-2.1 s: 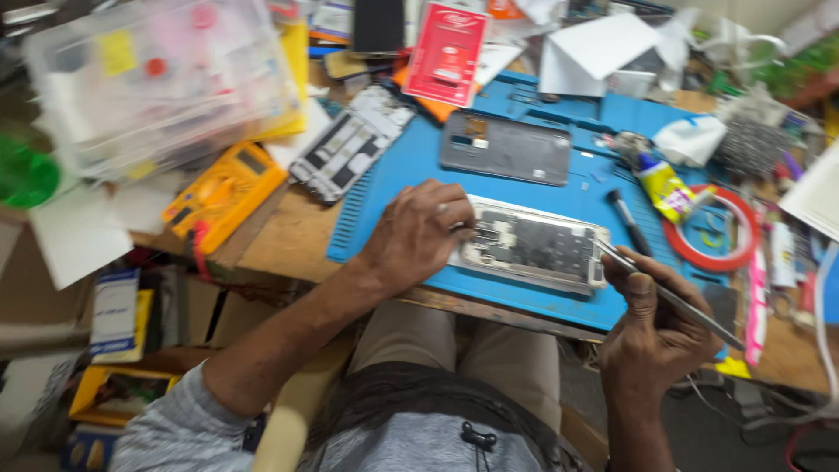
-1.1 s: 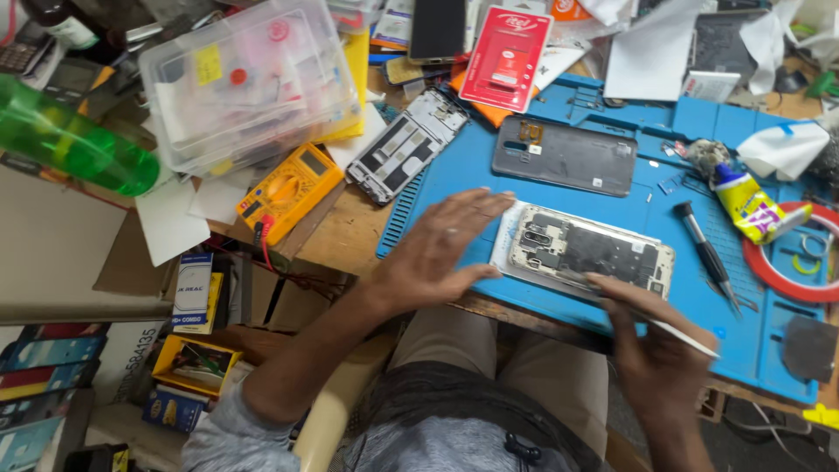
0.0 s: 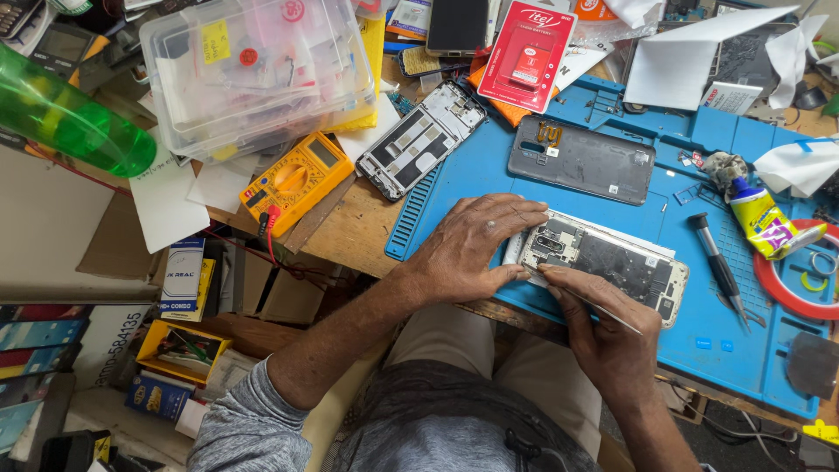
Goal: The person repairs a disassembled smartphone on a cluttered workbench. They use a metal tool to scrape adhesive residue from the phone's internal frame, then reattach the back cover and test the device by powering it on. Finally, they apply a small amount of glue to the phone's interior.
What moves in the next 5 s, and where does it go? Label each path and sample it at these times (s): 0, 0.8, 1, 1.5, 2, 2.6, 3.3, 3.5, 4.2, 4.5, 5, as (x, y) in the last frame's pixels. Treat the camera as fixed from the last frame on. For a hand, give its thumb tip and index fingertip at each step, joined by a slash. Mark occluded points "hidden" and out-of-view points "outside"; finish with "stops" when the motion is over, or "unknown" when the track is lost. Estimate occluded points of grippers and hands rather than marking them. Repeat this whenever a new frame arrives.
metal tweezers: (593, 305) (600, 299) (601, 302) (604, 298) (605, 297) (603, 299) (613, 299) (678, 305) (785, 343) stops
phone back cover, white outside and dark inside: (581, 160) (581, 160) (581, 160) (581, 160) (581, 160) (581, 160) (581, 160) (581, 160) (581, 160) (596, 173) (687, 181)
left hand: (521, 279)/(543, 216) (521, 278)/(544, 214) (520, 278)/(543, 214) (519, 279)/(544, 215) (520, 278)/(543, 214) (521, 279)/(543, 214) (521, 278)/(544, 216) (523, 271)/(529, 255) (504, 196)/(520, 138) (534, 193)/(568, 116) (587, 181)/(610, 146)
right hand: (557, 290)/(552, 270) (562, 288)/(557, 268) (562, 289)/(556, 270) (561, 288)/(556, 268) (564, 288)/(559, 270) (562, 287)/(557, 271) (576, 283)/(571, 265) (643, 283)/(642, 272) (742, 341)/(790, 302) (742, 342)/(790, 303) (719, 289)/(740, 260)

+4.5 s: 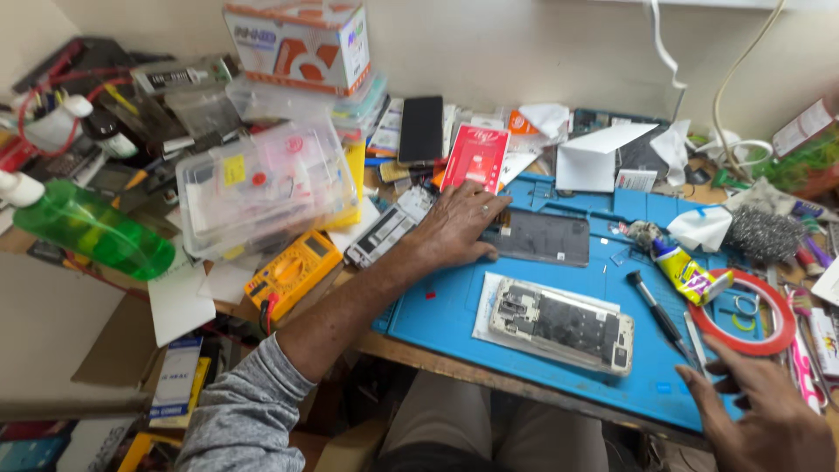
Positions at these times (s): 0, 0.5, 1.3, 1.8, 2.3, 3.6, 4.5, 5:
phone back cover, white outside and dark inside: (537, 237) (593, 235) (581, 277) (579, 276) (573, 272) (609, 300) (566, 289) (557, 285)
left hand: (492, 257)/(509, 196) (522, 241)/(534, 214) (536, 274)/(541, 258) (535, 272)/(545, 255) (519, 264)/(529, 248) (563, 301)/(568, 281) (524, 275)/(525, 266) (478, 274)/(504, 271)
right hand: (688, 376)/(716, 335) (626, 314)/(631, 288) (545, 272)/(551, 250) (540, 269)/(549, 255) (550, 299)/(553, 287) (578, 294)/(590, 288) (530, 315)/(523, 305) (528, 321)/(523, 307)

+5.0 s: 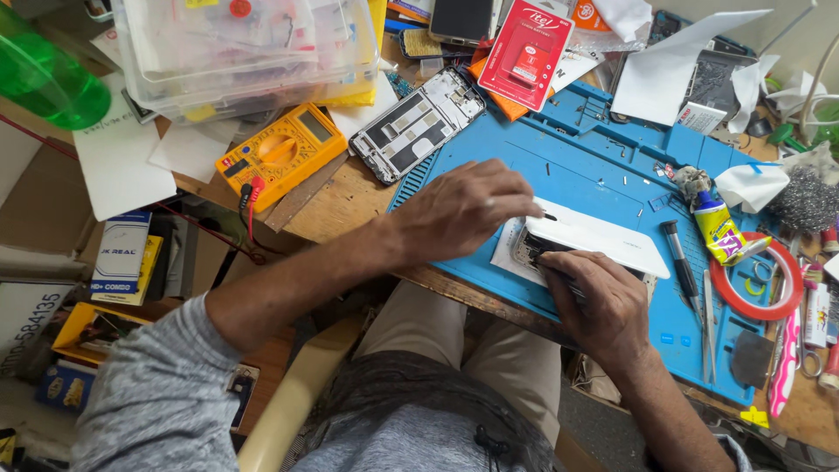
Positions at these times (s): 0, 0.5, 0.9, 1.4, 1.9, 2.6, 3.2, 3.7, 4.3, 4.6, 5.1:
phone back cover, white outside and dark inside: (596, 239) (586, 235) (597, 241) (591, 239) (587, 238) (592, 241) (591, 233) (592, 225) (613, 231) (590, 255) (573, 292)
left hand: (502, 213)/(535, 213) (492, 253)/(527, 223) (519, 240)/(547, 209) (494, 264)/(517, 250) (485, 273)/(522, 255) (522, 249)/(551, 214) (522, 256)/(535, 239) (510, 228)/(527, 199) (561, 213)/(573, 191) (555, 243)/(573, 212) (525, 269)/(538, 239)
right hand: (548, 272)/(550, 257) (565, 296)/(547, 263) (568, 301)/(543, 267) (558, 315)/(529, 280) (570, 308)/(547, 264) (564, 289)/(547, 258) (580, 272)/(592, 230) (605, 252)/(589, 213) (634, 233)/(647, 208) (585, 256)/(603, 227) (576, 251)/(578, 240)

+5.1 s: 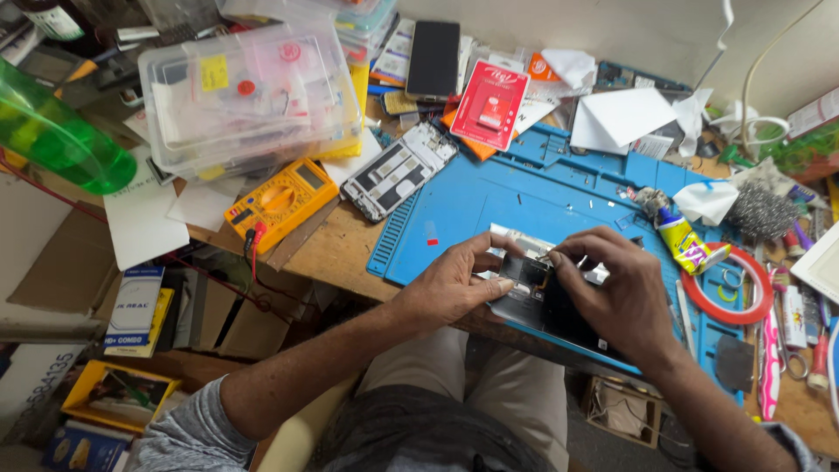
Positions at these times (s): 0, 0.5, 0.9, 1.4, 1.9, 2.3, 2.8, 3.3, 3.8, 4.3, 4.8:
phone back cover, white outside and dark inside: (557, 300) (563, 329) stops
left hand: (511, 282)/(521, 255) (499, 338)/(502, 296) (498, 347)/(498, 294) (496, 345)/(501, 278) (495, 343)/(510, 274) (489, 341)/(506, 276) (491, 332)/(504, 277) (492, 331)/(509, 276) (490, 327)/(508, 280) (488, 318)/(502, 274) (489, 318)/(512, 279)
right hand: (555, 262)/(557, 252) (527, 267)/(537, 264) (528, 270)/(531, 265) stops

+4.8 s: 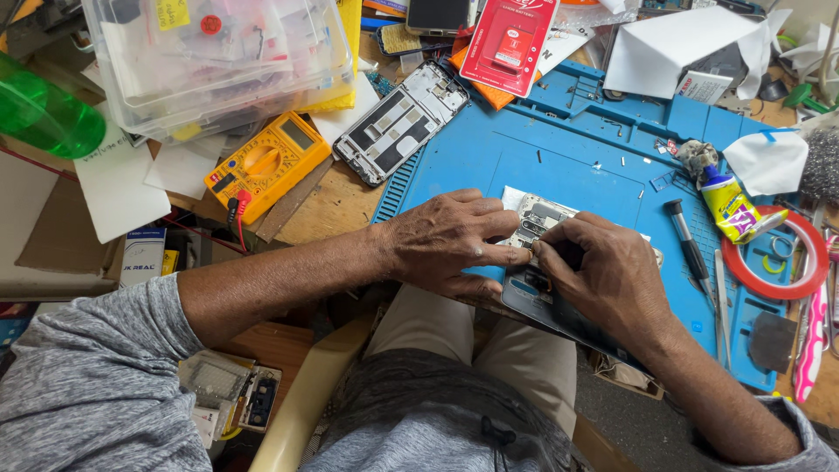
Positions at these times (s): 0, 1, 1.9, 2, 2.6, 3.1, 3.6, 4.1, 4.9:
left hand: (496, 303)/(524, 260) (493, 303)/(523, 250) (495, 304)/(522, 261) (494, 303)/(517, 259) (490, 300)/(512, 256) (490, 299)/(520, 259) (489, 299)/(521, 261) (490, 297)/(521, 265) (479, 283)/(493, 265)
right hand: (540, 251)/(548, 246) (539, 253)/(548, 248) (539, 252)/(545, 245) (539, 252)/(547, 247) (543, 255)/(545, 247) (536, 252)/(546, 249) (535, 251)/(545, 247) (548, 244)/(548, 231) (568, 113)/(540, 119)

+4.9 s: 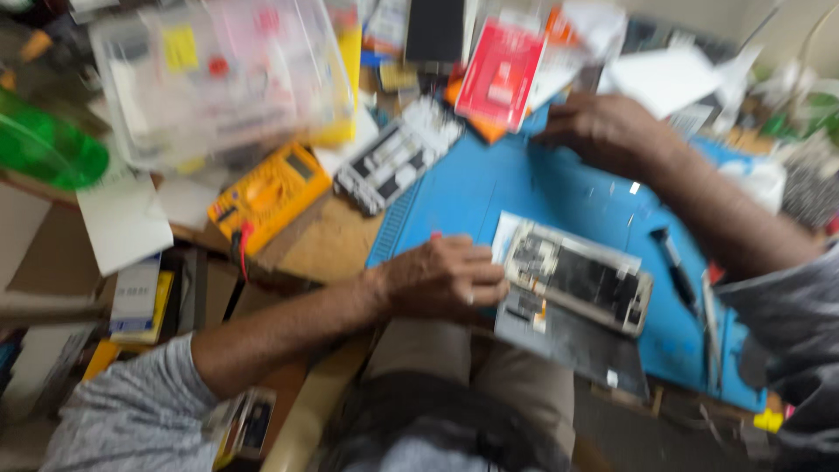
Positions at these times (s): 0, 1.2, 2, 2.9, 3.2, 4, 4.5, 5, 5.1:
black and silver precision screwdriver: (678, 273) (678, 273) (678, 273) (682, 264) (736, 244) (693, 129) (689, 123) (671, 207) (639, 247)
left hand: (483, 305)/(497, 288) (483, 303)/(491, 287) (486, 296)/(502, 281) (491, 290)/(516, 278) (497, 291)/(518, 275) (485, 289)/(514, 271) (486, 292)/(513, 271) (487, 285)/(508, 272) (486, 286)/(507, 273)
right hand: (568, 137)/(541, 141) (519, 278)/(516, 267) (541, 325)/(522, 277) (683, 295)/(700, 274) (738, 236)/(754, 218) (666, 140)/(736, 94) (662, 134)/(724, 94) (639, 221)/(709, 178) (611, 259)/(674, 211)

